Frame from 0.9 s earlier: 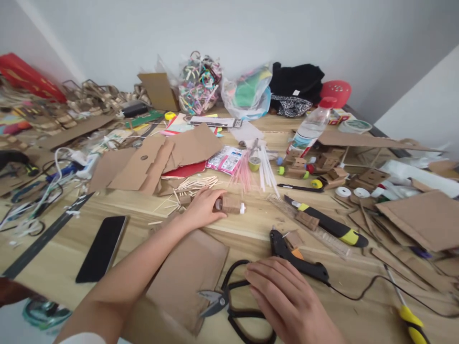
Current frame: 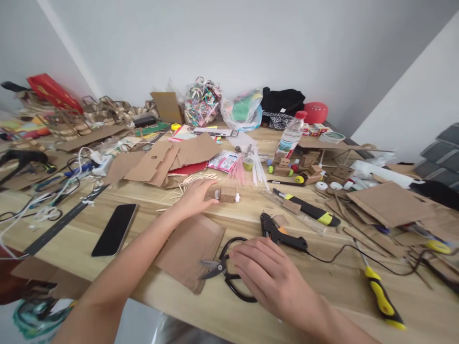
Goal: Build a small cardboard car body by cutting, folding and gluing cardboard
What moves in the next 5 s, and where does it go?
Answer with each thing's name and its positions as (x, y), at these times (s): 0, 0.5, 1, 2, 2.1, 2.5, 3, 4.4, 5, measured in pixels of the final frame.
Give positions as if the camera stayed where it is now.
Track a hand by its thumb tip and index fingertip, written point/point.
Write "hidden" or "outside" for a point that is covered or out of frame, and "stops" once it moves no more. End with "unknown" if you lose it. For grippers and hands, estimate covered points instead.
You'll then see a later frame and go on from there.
left hand: (213, 199)/(218, 183) (226, 201)/(231, 186) (231, 198)/(234, 187) (227, 198)/(233, 190) (228, 198)/(233, 189) (218, 203)/(223, 184) (216, 196)/(219, 190) (219, 197)/(221, 189) (218, 195)/(221, 194)
right hand: (243, 258)/(229, 262) (241, 261)/(227, 259) (252, 223)/(245, 222) (239, 201)/(236, 189) (238, 200)/(235, 188) (237, 198)/(232, 184) (229, 196)/(224, 188) stops

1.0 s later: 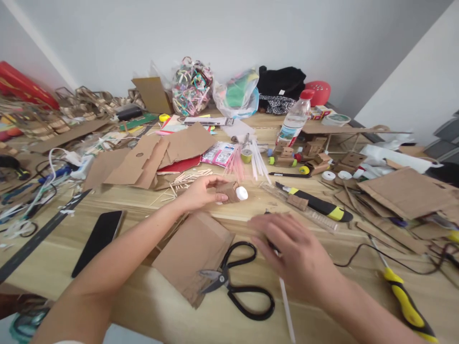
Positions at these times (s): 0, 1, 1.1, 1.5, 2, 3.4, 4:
left hand: (229, 199)/(231, 185) (225, 197)/(230, 187) (225, 196)/(230, 186) (215, 203)/(220, 181) (212, 196)/(215, 188) (215, 196)/(217, 187) (214, 194)/(218, 192)
right hand: (256, 232)/(247, 231) (237, 199)/(234, 187) (236, 199)/(232, 186) (235, 197)/(229, 181) (227, 194)/(220, 186) stops

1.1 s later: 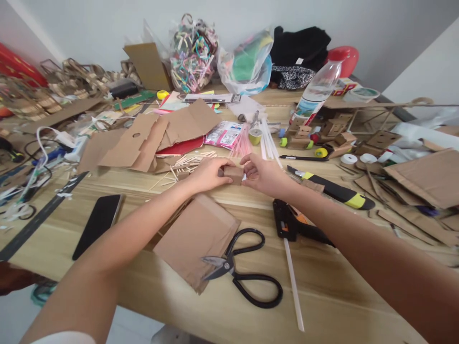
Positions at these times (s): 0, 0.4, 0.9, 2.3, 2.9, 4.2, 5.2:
left hand: (230, 181)/(236, 169) (219, 187)/(224, 164) (216, 180)/(219, 172) (220, 180)/(221, 170) (219, 178)/(222, 176) (217, 178)/(219, 172) (231, 160)/(223, 171)
right hand: (243, 183)/(239, 169) (242, 181)/(236, 164) (232, 178)/(225, 169) stops

